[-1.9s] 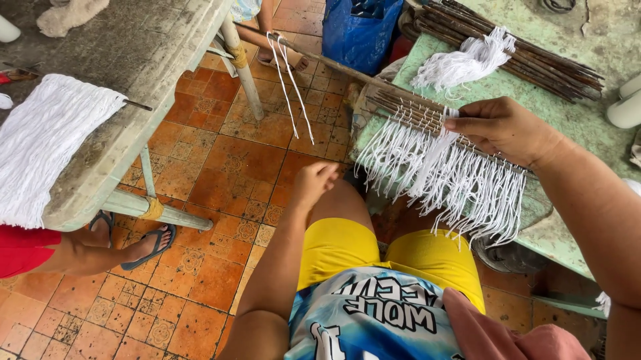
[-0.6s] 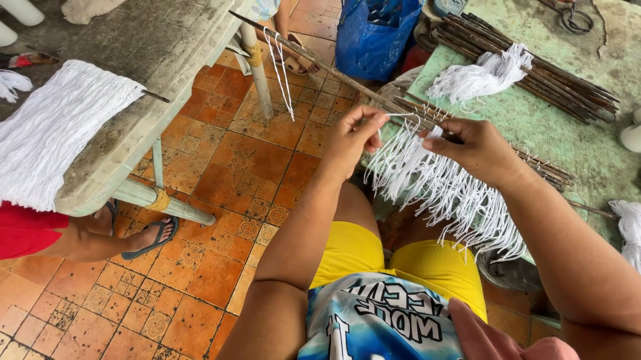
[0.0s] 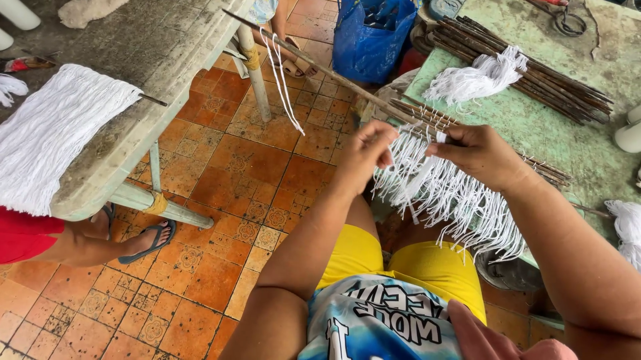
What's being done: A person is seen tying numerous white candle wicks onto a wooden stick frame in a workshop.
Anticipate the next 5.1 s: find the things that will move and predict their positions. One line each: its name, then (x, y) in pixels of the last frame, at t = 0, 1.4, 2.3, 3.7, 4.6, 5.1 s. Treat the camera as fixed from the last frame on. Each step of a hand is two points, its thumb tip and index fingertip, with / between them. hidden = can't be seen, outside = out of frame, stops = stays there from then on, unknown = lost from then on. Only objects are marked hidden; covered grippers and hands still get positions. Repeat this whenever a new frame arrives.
wooden stick with looped wicks: (369, 96) (396, 91) (385, 102) (394, 95) (391, 105) (392, 106)
small bunch of white wicks: (423, 168) (437, 164) (452, 168) (444, 169) (440, 171) (438, 176)
left hand: (392, 132)/(395, 136) (389, 158)/(391, 150) (307, 77)/(315, 74) (353, 109)/(360, 102) (423, 146)/(424, 146) (381, 108)/(380, 112)
right hand: (433, 148)/(453, 163) (455, 143)/(457, 144) (460, 154)/(477, 166) (461, 147)/(467, 158) (448, 159)/(469, 169) (451, 159)/(470, 168)

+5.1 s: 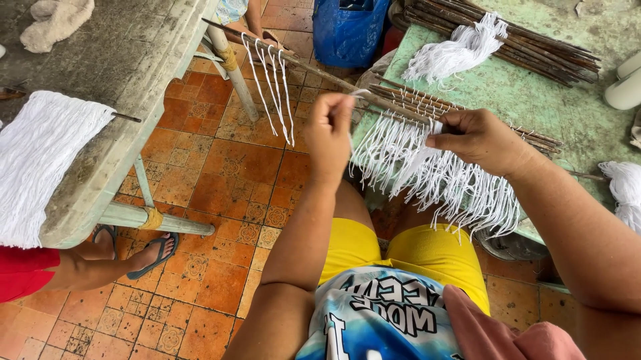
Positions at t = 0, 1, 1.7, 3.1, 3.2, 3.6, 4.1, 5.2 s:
wooden stick with looped wicks: (363, 93) (368, 79) (378, 82) (361, 88) (360, 88) (361, 84) (362, 97) (352, 81)
small bunch of white wicks: (418, 159) (429, 147) (428, 146) (426, 152) (423, 153) (423, 152) (432, 165) (427, 165)
left hand: (350, 97)/(351, 101) (352, 177)/(342, 185) (426, 142)/(417, 138) (313, 123)/(313, 122) (318, 149)/(321, 146) (404, 158)/(405, 139) (333, 99)/(339, 99) (428, 154)/(430, 132)
right hand: (429, 140)/(449, 146) (446, 135)/(449, 138) (432, 132)/(447, 139) (438, 142)/(461, 146) (437, 141)/(460, 146) (430, 141)/(450, 146) (431, 147)/(461, 150) (431, 134)/(454, 141)

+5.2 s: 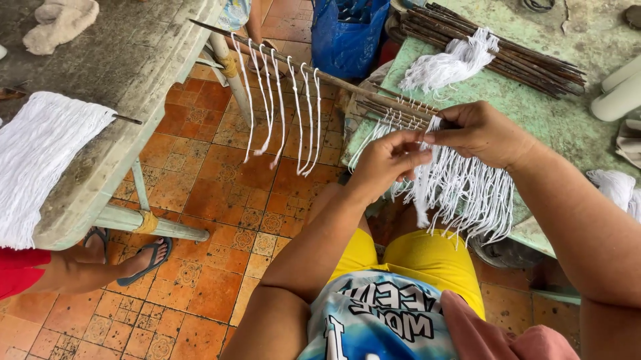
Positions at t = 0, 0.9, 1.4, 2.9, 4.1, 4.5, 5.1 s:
wooden stick with looped wicks: (353, 88) (361, 94) (362, 84) (367, 81) (370, 92) (385, 87) (383, 90)
small bunch of white wicks: (425, 170) (431, 161) (436, 152) (445, 152) (447, 155) (446, 150) (438, 155)
left hand: (425, 159)/(427, 138) (332, 107)/(336, 109) (349, 152)/(352, 152) (359, 154)/(363, 152) (374, 133)/(380, 122) (393, 221)/(389, 216) (430, 149)/(431, 140)
right hand: (428, 140)/(450, 146) (428, 143)/(452, 147) (441, 137)/(456, 142) (450, 137)/(463, 143) (453, 133)/(443, 142) (463, 136)/(462, 130) (449, 138)/(453, 140)

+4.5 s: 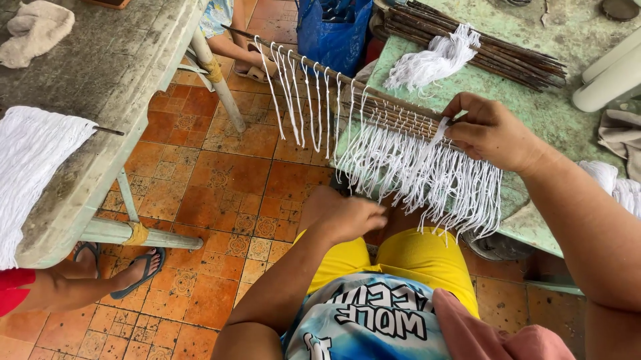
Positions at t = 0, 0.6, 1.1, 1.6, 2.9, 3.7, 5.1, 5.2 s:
wooden stick with looped wicks: (369, 90) (366, 92) (350, 95) (361, 82) (358, 86) (347, 89) (356, 76) (360, 75)
small bunch of white wicks: (432, 150) (424, 155) (423, 157) (418, 151) (418, 155) (420, 155) (418, 142) (419, 142)
left hand: (384, 223)/(380, 217) (416, 150)/(417, 141) (398, 135)/(400, 133) (412, 143)/(410, 142) (416, 139)/(411, 119) (361, 131)/(364, 118) (375, 178)/(381, 176) (369, 207)/(367, 214)
right hand: (448, 135)/(447, 130) (434, 138)/(438, 140) (427, 144)/(430, 144) (427, 141)/(432, 140) (424, 137)/(429, 140) (427, 143)/(440, 147) (454, 112)/(437, 117) (459, 111)/(443, 108)

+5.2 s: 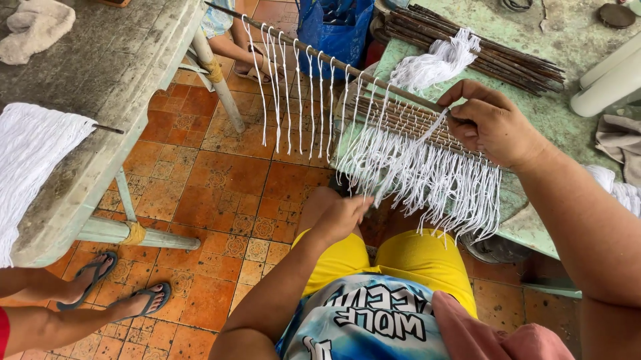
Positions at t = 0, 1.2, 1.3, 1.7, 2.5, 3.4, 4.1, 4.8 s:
wooden stick with looped wicks: (361, 75) (368, 79) (367, 80) (364, 87) (373, 85) (365, 96) (357, 75) (352, 82)
small bunch of white wicks: (419, 142) (421, 157) (420, 156) (413, 160) (421, 165) hidden hidden hidden
left hand: (368, 206)/(366, 214) (416, 152)/(414, 142) (414, 154)/(414, 144) (401, 154)/(399, 146) (414, 160)/(416, 148) (374, 125)/(379, 126) (368, 194)/(369, 193) (415, 155)/(434, 115)
right hand: (459, 112)/(442, 109) (429, 133)/(433, 136) (427, 135)/(432, 138) (421, 142)/(427, 148) (424, 145)/(431, 152) (425, 154)/(428, 158) (453, 132)/(456, 137) (441, 137)/(446, 141)

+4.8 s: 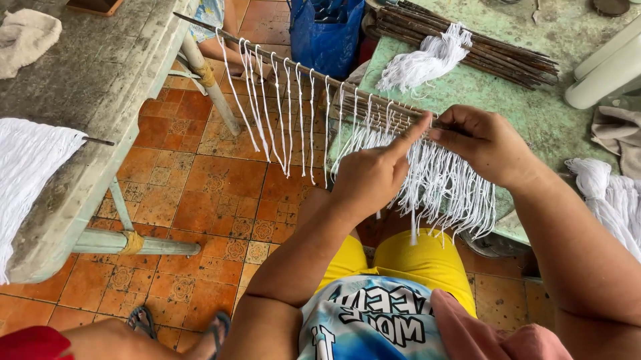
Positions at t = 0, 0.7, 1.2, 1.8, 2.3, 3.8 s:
wooden stick with looped wicks: (340, 86) (336, 72) (391, 37) (442, 110) (441, 181) (422, 141)
left hand: (408, 157)/(423, 117) (440, 167)/(415, 159) (394, 247)/(390, 244) (244, 71)/(244, 51) (285, 135)/(282, 125) (417, 128)/(416, 106)
right hand: (433, 137)/(438, 141) (436, 90)/(443, 109) (499, 46)/(499, 72) (624, 134)/(622, 165) (597, 237)/(595, 220) (419, 138)/(432, 114)

